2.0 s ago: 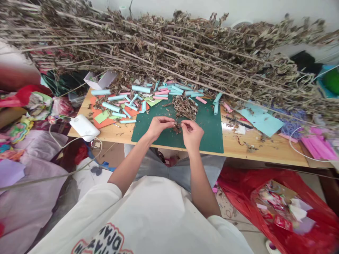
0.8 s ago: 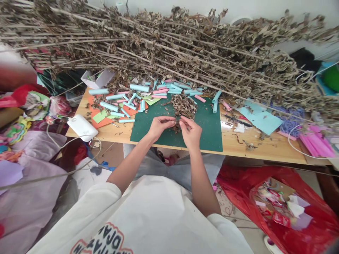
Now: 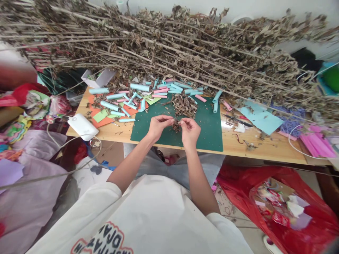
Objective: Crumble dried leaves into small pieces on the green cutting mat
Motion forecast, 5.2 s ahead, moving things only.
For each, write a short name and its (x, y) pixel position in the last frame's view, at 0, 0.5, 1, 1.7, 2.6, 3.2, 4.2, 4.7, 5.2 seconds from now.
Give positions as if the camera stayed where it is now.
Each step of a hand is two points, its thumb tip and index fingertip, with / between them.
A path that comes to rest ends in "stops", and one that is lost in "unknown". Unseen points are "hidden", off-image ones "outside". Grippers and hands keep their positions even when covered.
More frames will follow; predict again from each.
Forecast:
left hand: (174, 121)/(173, 118) (176, 122)/(175, 119) (177, 122)/(175, 120) (177, 125)/(176, 123) (177, 124)/(176, 120) (177, 125)/(176, 123) (175, 124)/(177, 126) (174, 122)/(177, 120) (175, 124)/(176, 126)
right hand: (182, 120)/(180, 120) (178, 122)/(175, 120) (182, 120)/(180, 120) (178, 124)/(174, 123) (179, 122)/(175, 120) (179, 124)/(176, 124) (179, 125)/(176, 125) (179, 124)/(177, 119) (184, 124)/(181, 124)

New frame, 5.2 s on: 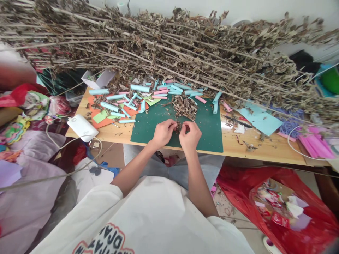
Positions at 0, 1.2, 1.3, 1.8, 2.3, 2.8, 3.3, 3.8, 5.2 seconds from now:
curled dried leaf: hidden hidden hidden (170, 96) (176, 114) (179, 116) (177, 119) (177, 120) (176, 121)
left hand: (175, 125)/(177, 127) (173, 160)/(175, 160) (170, 161)/(174, 159) (171, 146)/(176, 143) (175, 114)/(177, 112) (175, 121)/(176, 115) (176, 120)/(177, 118) (174, 120)/(175, 120) (174, 121)/(174, 121)
right hand: (185, 126)/(182, 125) (182, 122)/(181, 123) (180, 118)/(179, 118) (171, 97)/(168, 99) (177, 114)/(176, 114) (180, 116)/(179, 115) (180, 119)/(178, 117) (183, 120)/(179, 119) (180, 122)/(177, 122)

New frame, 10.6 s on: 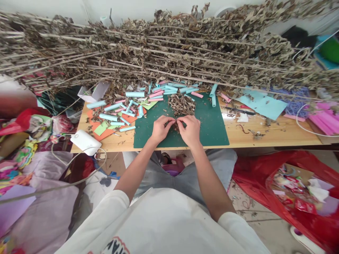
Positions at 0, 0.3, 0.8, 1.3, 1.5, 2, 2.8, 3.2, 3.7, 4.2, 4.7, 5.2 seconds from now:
dried leaf sprig: hidden hidden hidden hidden hidden hidden hidden (184, 109) (181, 98) (172, 114) stops
left hand: (174, 121)/(175, 122) (174, 121)/(175, 122) (173, 120)/(174, 120) (174, 121)/(176, 122) (172, 119)/(174, 120) (174, 121)/(177, 122) (172, 119)/(175, 121) (180, 151)/(182, 153) (167, 123)/(171, 125) (167, 113)/(168, 110) (171, 119)/(173, 117) (169, 116)/(169, 114)
right hand: (178, 121)/(176, 121) (178, 122)/(177, 123) (179, 122)/(177, 118) (179, 121)/(177, 123) (183, 120)/(180, 119) (179, 122)/(177, 123) (178, 121)/(178, 123) (188, 115)/(186, 114) (186, 103)/(184, 104) (177, 118)/(175, 116) (178, 117)/(175, 110) (176, 118)/(175, 117)

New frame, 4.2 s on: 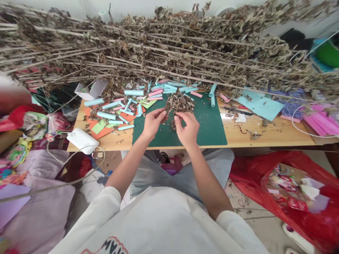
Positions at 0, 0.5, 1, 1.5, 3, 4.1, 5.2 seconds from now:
dried leaf sprig: (171, 113) (172, 115) (170, 116) (173, 117) (174, 120) hidden hidden
left hand: (166, 112)/(167, 110) (170, 118)/(172, 116) (168, 115)/(168, 113) (172, 119)/(171, 116) (174, 122)/(174, 118) (159, 115)/(159, 112) (168, 120)/(166, 118)

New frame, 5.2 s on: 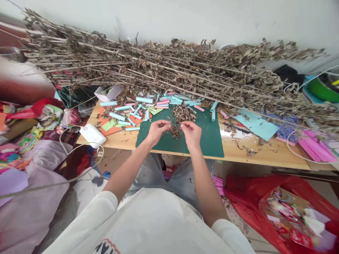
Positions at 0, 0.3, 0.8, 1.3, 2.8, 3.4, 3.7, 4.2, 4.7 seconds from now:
right hand: (181, 124)/(180, 124) (178, 127)/(176, 128) (177, 125)/(175, 125) (181, 126)/(181, 125) (181, 129)/(178, 128) (183, 130)/(180, 127) stops

